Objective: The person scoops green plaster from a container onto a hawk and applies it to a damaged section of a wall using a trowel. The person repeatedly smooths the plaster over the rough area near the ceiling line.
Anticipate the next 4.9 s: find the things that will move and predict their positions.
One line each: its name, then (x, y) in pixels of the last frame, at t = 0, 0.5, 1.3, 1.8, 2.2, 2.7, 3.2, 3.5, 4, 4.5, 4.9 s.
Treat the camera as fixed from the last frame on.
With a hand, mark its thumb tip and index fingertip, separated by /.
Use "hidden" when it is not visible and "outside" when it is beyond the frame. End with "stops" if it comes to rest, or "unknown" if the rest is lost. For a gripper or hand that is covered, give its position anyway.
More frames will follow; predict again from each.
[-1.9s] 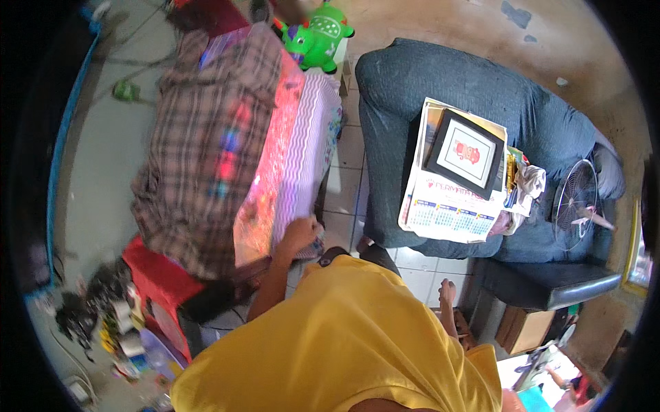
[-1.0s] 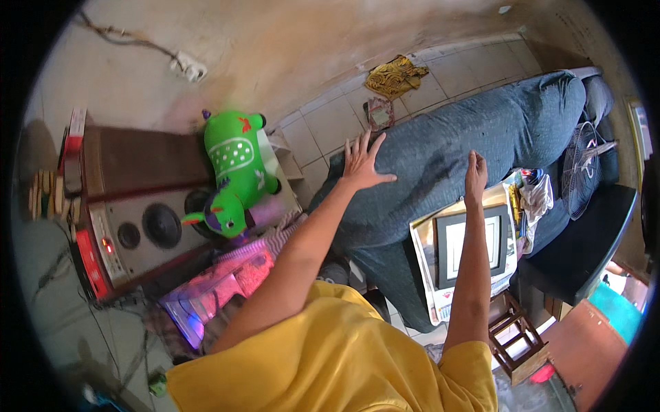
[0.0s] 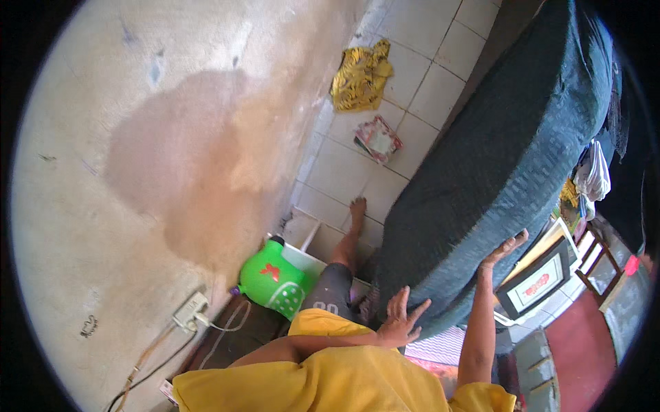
rectangular plastic tub of green plaster: (376, 142) (376, 142) (376, 142) (376, 142) (376, 142) (376, 142) (376, 142) (376, 142) (376, 142) (380, 139) (356, 156)
red plaster-stained hawk board: (378, 139) (378, 139) (376, 134) (369, 133) (353, 159) (354, 167) (354, 166) (354, 167) (361, 162) (373, 150) (352, 167)
scraper with orange grip: (379, 142) (379, 142) (379, 142) (369, 144) (350, 175) (349, 179) (350, 180) (351, 180) (358, 178) (372, 162) (350, 180)
left hand: (422, 327)/(430, 302) (359, 228)/(357, 223) (354, 122)/(356, 128) (341, 132)/(343, 136) (342, 141)/(339, 135) (369, 141)/(361, 112) (365, 134)/(358, 112) (359, 105)/(351, 93) (363, 117)/(358, 118) (366, 129)/(363, 134) (340, 141)/(341, 142)
right hand: (512, 242)/(521, 226) (403, 174)/(413, 168) (390, 152)/(399, 154) (379, 144)/(385, 136) (362, 172)/(365, 161) (359, 175)/(361, 166) (360, 178)/(365, 169) (361, 177)/(366, 169) (369, 174)/(378, 172) (386, 157)/(388, 159) (368, 175)/(372, 177)

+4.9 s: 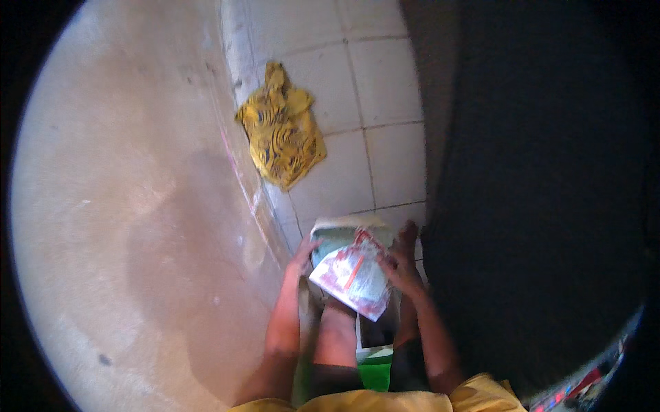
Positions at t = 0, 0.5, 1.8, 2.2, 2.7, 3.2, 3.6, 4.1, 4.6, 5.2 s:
rectangular plastic tub of green plaster: (351, 243) (243, 218) (340, 187) (333, 163) (495, 149) (616, 139) hidden hidden hidden hidden
red plaster-stained hawk board: (355, 274) (328, 295) (517, 264) (542, 226) (571, 216) (601, 184) (610, 179) (608, 187) (601, 256) (592, 279)
scraper with orange grip: (365, 278) (323, 293) (513, 271) (539, 234) (570, 224) (601, 187) (610, 182) (606, 189) (595, 254) (587, 280)
left hand: (318, 239)/(322, 232) (202, 244)/(214, 218) (282, 197)/(304, 174) (270, 195)/(299, 165) (440, 147)/(432, 123) (617, 134)/(593, 116) unknown
right hand: (381, 258)/(387, 251) (359, 278)/(365, 266) (525, 277)/(516, 263) (552, 237)/(540, 234) (579, 227)/(568, 224) (608, 191)/(599, 190) (617, 187)/(608, 185) (610, 199)/(603, 193) (606, 258)/(593, 264) (597, 284)/(587, 289)

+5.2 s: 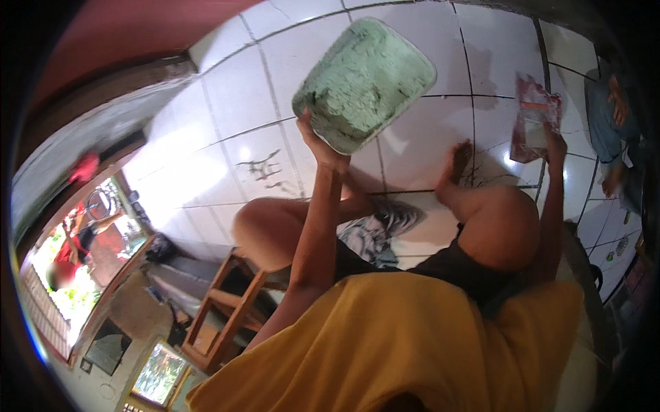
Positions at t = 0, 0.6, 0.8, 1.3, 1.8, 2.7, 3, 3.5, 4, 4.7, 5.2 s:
rectangular plastic tub of green plaster: (364, 85) (377, 91) (382, 93) (422, 105) (432, 117) (442, 131) (442, 132) (434, 128) (405, 42) stops
red plaster-stained hawk board: (535, 119) (519, 99) (515, 103) (521, 103) (521, 103) (521, 103) (521, 103) (521, 103) (521, 103) (508, 94) (525, 94)
scraper with orange grip: (535, 126) (521, 100) (518, 102) (457, 98) (426, 113) (418, 125) (418, 123) (430, 126) (523, 131) (519, 129) (520, 107)
left hand: (305, 111)/(326, 92) (331, 124)/(340, 108) (336, 126)/(344, 110) (365, 98)/(378, 96) (386, 88)/(393, 95) (401, 92)/(406, 103) (408, 94)/(393, 96) (396, 92)/(394, 97) (342, 58)/(324, 53) (468, 115)/(477, 97) (484, 64)/(492, 34)
right hand: (541, 126)/(546, 127) (512, 107)/(543, 82) (513, 102)/(527, 82) (474, 98)/(475, 96) (437, 110)/(438, 104) (417, 126)/(430, 128) (420, 127)/(426, 125) (435, 123)/(434, 122) (543, 137)/(536, 127) (537, 129)/(526, 122) (536, 101)/(525, 105)

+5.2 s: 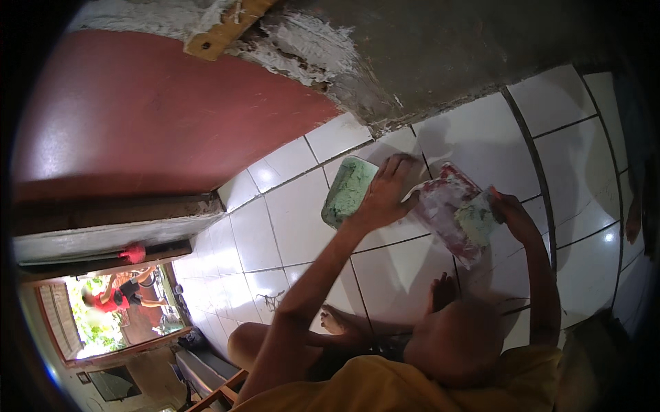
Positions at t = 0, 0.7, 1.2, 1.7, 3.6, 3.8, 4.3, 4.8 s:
red plaster-stained hawk board: (451, 211) (325, 197) (323, 203) (295, 199) (136, 234) (138, 236) (186, 236) (227, 287)
scraper with orange grip: (478, 213) (410, 186) (336, 197) (309, 203) (131, 211) (134, 213) (178, 217) (235, 274)
left hand: (418, 195)/(417, 162) (310, 215)/(321, 201) (343, 228)/(347, 206) (308, 215)/(315, 197) (150, 249)/(158, 232) (154, 253)/(162, 238) (199, 253)/(208, 234) (233, 301)/(243, 273)
right hand: (493, 199)/(486, 207) (421, 161)/(407, 165) (351, 210)/(335, 195) (328, 220)/(306, 207) (122, 206)/(133, 209) (127, 207)/(138, 210) (183, 221)/(180, 215) (256, 290)/(234, 290)

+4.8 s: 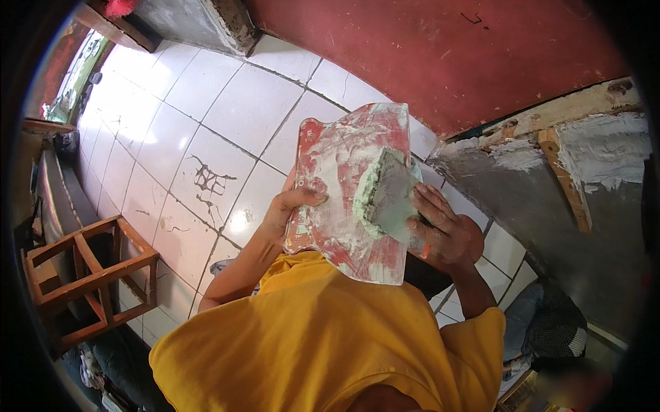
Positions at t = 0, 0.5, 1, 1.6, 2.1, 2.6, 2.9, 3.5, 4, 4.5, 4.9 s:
red plaster-stained hawk board: (349, 192) (320, 173) (351, 164) (370, 162) (372, 170) (368, 168) (366, 163) (366, 163) (360, 159) (362, 161) (367, 176)
scraper with orange grip: (397, 202) (387, 192) (412, 170) (374, 176) (402, 165) (364, 184) (399, 162) (417, 161) (420, 165) (378, 169) (422, 160)
left hand: (317, 200)/(327, 173) (294, 183)/(302, 162) (337, 175)/(343, 164) (344, 154)/(372, 159) (346, 158)/(364, 162) (343, 159)/(366, 163) (340, 158)/(360, 162) (336, 154)/(356, 158) (324, 150)/(347, 153) (337, 152)/(357, 157) (339, 148)/(357, 157)
right hand: (407, 232)/(403, 222) (411, 226)/(397, 210) (427, 175)/(427, 163) (389, 196)/(375, 180) (415, 176)/(415, 162) (382, 200)/(369, 182) (409, 174)/(411, 159) (425, 169)/(432, 154) (434, 164)/(434, 161) (392, 184)/(391, 166) (437, 156)/(442, 143)

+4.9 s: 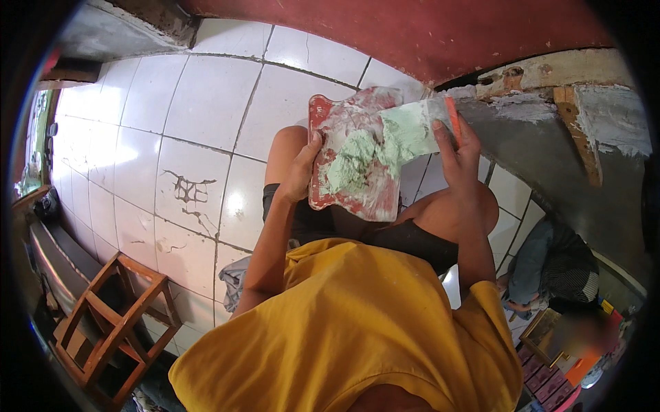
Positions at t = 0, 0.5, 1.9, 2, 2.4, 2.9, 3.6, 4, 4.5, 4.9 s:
red plaster-stained hawk board: (356, 154) (353, 144) (352, 140) (359, 141) (353, 184) (357, 164) (352, 140) (349, 134) (360, 105) (337, 131)
scraper with orange grip: (419, 129) (401, 139) (409, 142) (413, 141) (406, 152) (389, 162) (399, 141) (393, 148) (447, 120) (524, 147)
left hand: (316, 131)/(340, 134) (312, 126)/(334, 126) (320, 126)/(337, 127) (326, 127)/(343, 130) (340, 138)/(352, 146) (330, 128)/(336, 144) (319, 124)/(336, 139) (318, 122)/(333, 131) (330, 94)/(346, 90) (314, 113)/(328, 115)
right hand: (436, 124)/(439, 105) (414, 133)/(411, 119) (423, 148)/(421, 133) (430, 143)/(428, 130) (419, 146)/(416, 127) (396, 164)/(397, 155) (413, 147)/(416, 139) (409, 145)/(405, 142) (456, 141)/(458, 124) (509, 151)/(509, 145)

